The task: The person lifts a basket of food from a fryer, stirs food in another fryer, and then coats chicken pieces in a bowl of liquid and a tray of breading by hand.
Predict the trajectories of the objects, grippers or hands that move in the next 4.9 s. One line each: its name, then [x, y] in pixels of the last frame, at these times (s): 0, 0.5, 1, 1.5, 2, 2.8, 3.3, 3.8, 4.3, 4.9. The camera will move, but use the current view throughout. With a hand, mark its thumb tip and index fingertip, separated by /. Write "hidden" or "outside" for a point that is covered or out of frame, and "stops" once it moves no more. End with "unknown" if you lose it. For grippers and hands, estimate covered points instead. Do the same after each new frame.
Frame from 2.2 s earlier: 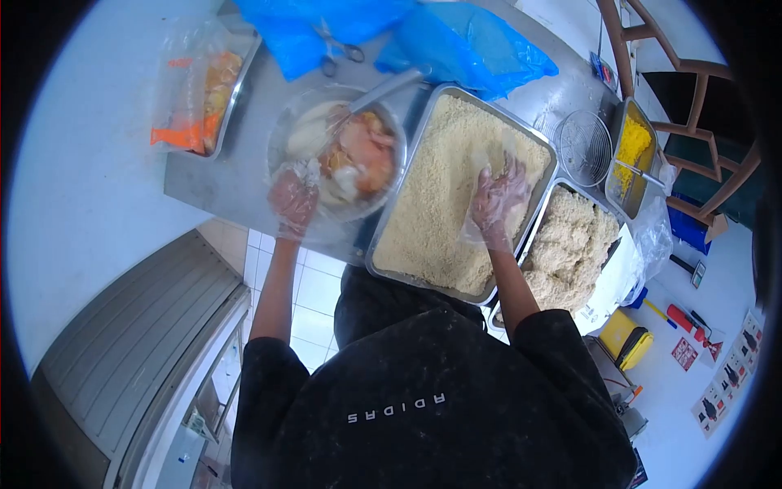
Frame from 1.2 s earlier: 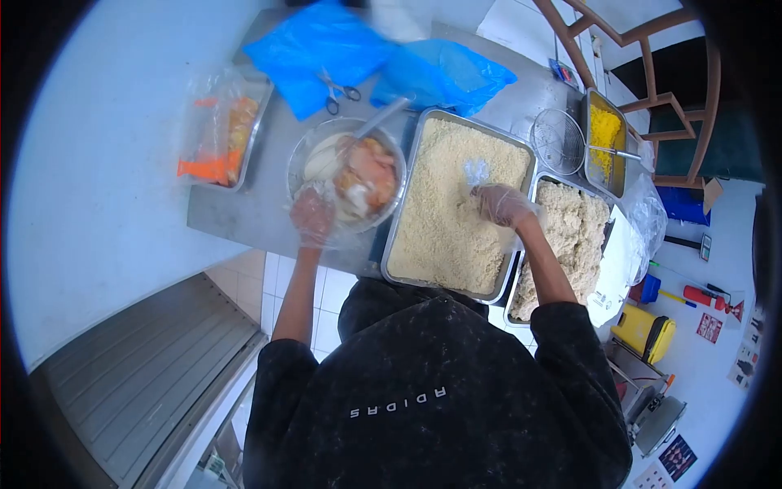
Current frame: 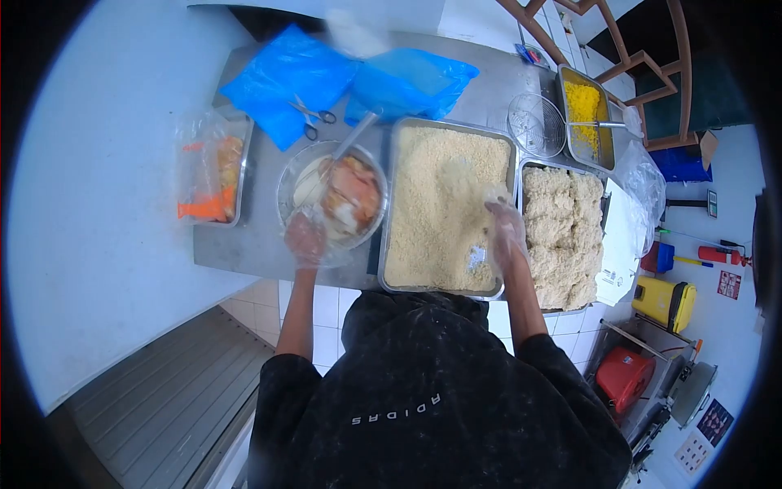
breaded chicken piece: hidden hidden hidden hidden hidden [463, 186] [466, 193] [509, 212] [566, 179] [581, 192]
right hand: [490, 204]/[493, 200] [467, 160]/[477, 152] [427, 152]/[439, 139] [436, 186]/[450, 160] [425, 135]/[446, 115] [457, 188]/[457, 183] [469, 201]/[471, 199] [522, 205]/[535, 188] [572, 172]/[580, 170] [589, 191]/[604, 187]

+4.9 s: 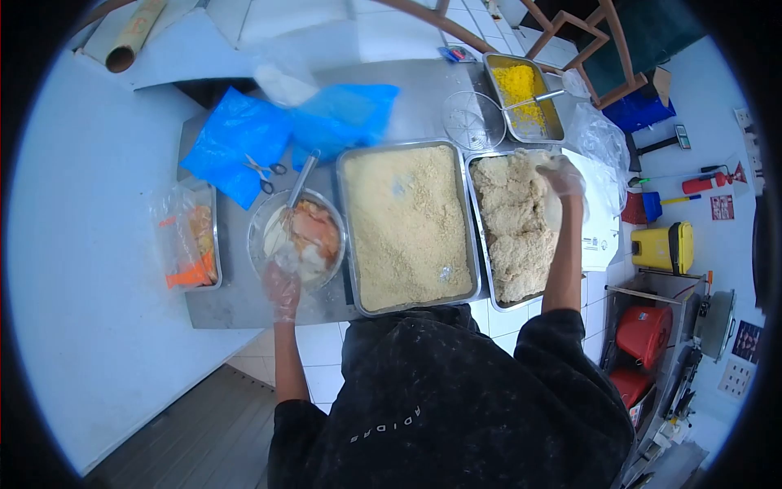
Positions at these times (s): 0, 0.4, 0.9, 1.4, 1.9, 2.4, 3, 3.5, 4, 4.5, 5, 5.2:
chicken fillet: [314, 225] [314, 225] [310, 234] [305, 236] [291, 269] [295, 272] [292, 274] [289, 276] [299, 273] [290, 275] [291, 271] [294, 270]
left hand: [294, 268]/[285, 253] [310, 257]/[304, 245] [308, 232]/[308, 230] [291, 252]/[287, 243] [287, 284]/[278, 271] [287, 271]/[284, 272] [282, 272]/[276, 269] [288, 289]/[277, 279] [295, 272]/[295, 268] [283, 284]/[274, 270] [289, 280]/[277, 271] [294, 281]/[280, 268]
right hand: [537, 168]/[553, 159] [401, 235]/[413, 203] [392, 242]/[407, 210] [391, 262]/[404, 222] [378, 251]/[383, 213] [379, 244]/[384, 209] [382, 242]/[386, 208] unknown

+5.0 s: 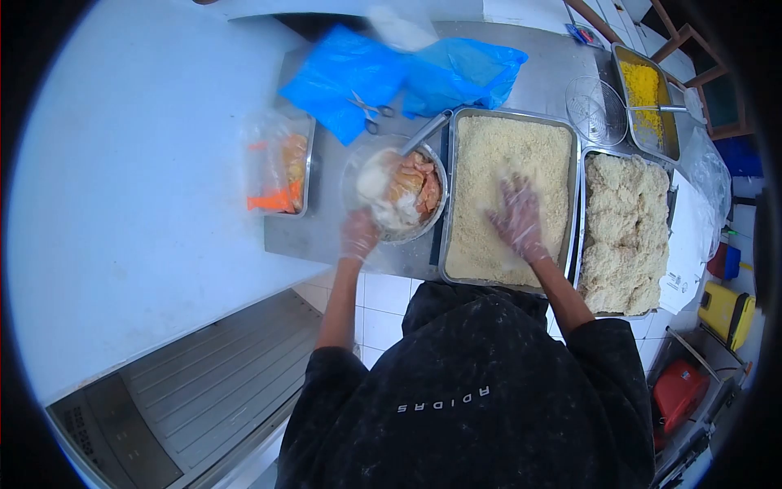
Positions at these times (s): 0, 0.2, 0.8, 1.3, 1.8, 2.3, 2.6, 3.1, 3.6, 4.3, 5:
chicken fillet: [381, 216] [385, 217] [467, 234] [512, 205] hidden hidden hidden hidden hidden hidden hidden
left hand: [377, 226]/[367, 214] [383, 228]/[370, 212] [460, 251]/[456, 213] [420, 185]/[418, 174] [381, 219]/[365, 207] [382, 217]/[366, 202] stops
right hand: [494, 207]/[507, 176] [501, 207]/[509, 178] [572, 175]/[574, 156] [547, 197]/[550, 196] [511, 167]/[522, 168] [541, 213]/[539, 214] [545, 224]/[545, 220] [544, 167]/[548, 167] [542, 183]/[543, 180] [583, 128]/[585, 129] [561, 145]/[564, 145]

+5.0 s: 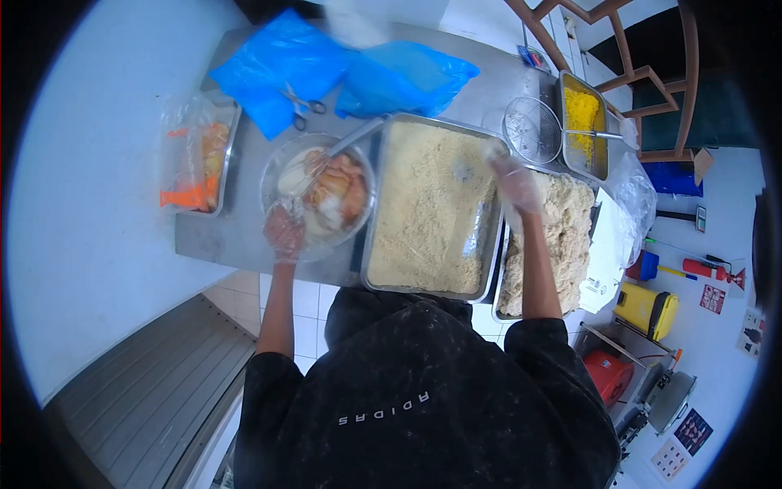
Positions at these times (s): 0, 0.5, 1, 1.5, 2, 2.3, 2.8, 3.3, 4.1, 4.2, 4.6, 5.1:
right hand: [497, 160]/[499, 160] [446, 173]/[451, 176] [420, 172]/[435, 149] [421, 195]/[432, 170] [430, 156]/[450, 138] [430, 143]/[448, 130] [449, 204]/[442, 184] [470, 203]/[465, 176] [476, 220]/[470, 215] [475, 213]/[475, 208] [471, 164]/[476, 166] [427, 150]/[444, 137]

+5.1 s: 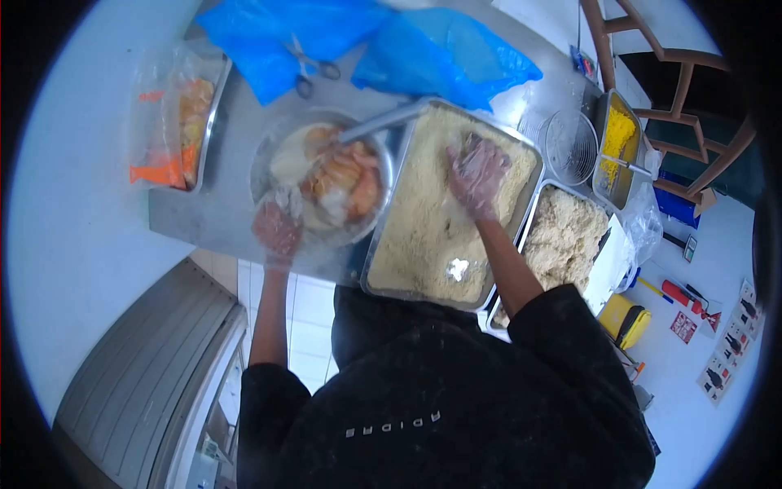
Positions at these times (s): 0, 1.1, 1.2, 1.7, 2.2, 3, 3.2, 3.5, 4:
chicken fillet: hidden hidden hidden hidden [487, 204] [484, 242] [488, 247] [542, 260] [588, 267]
right hand: [459, 150]/[480, 138] [459, 169]/[490, 148] [458, 172]/[489, 151] [470, 152]/[499, 140] [479, 208]/[480, 175] [480, 273]/[485, 261] [481, 276]/[489, 262] [537, 269]/[552, 253] [590, 271]/[598, 254]

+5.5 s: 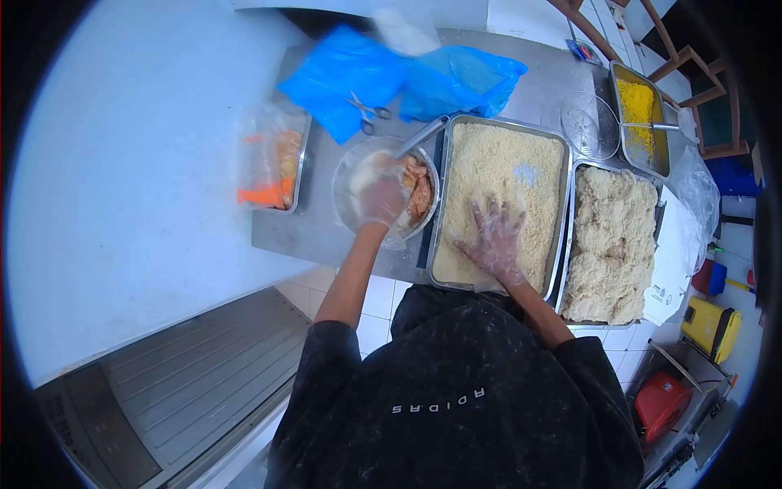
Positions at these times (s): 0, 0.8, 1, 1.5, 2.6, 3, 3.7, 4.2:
raw chicken piece: [398, 181] [405, 172] [395, 183] [372, 215] [355, 215] [368, 214] [353, 215] [373, 215]
left hand: [396, 190]/[395, 187] [406, 177]/[401, 171] [386, 190]/[380, 179] [366, 224]/[356, 221] [347, 208]/[342, 207] [361, 214]/[358, 213] [345, 212]/[345, 210] [362, 212]/[360, 212]
right hand: [460, 241]/[477, 201] [471, 205]/[478, 172] [473, 202]/[480, 171] [473, 203]/[481, 172] [474, 201]/[480, 171] [466, 221]/[476, 185] [468, 221]/[477, 187] [460, 226]/[466, 195]

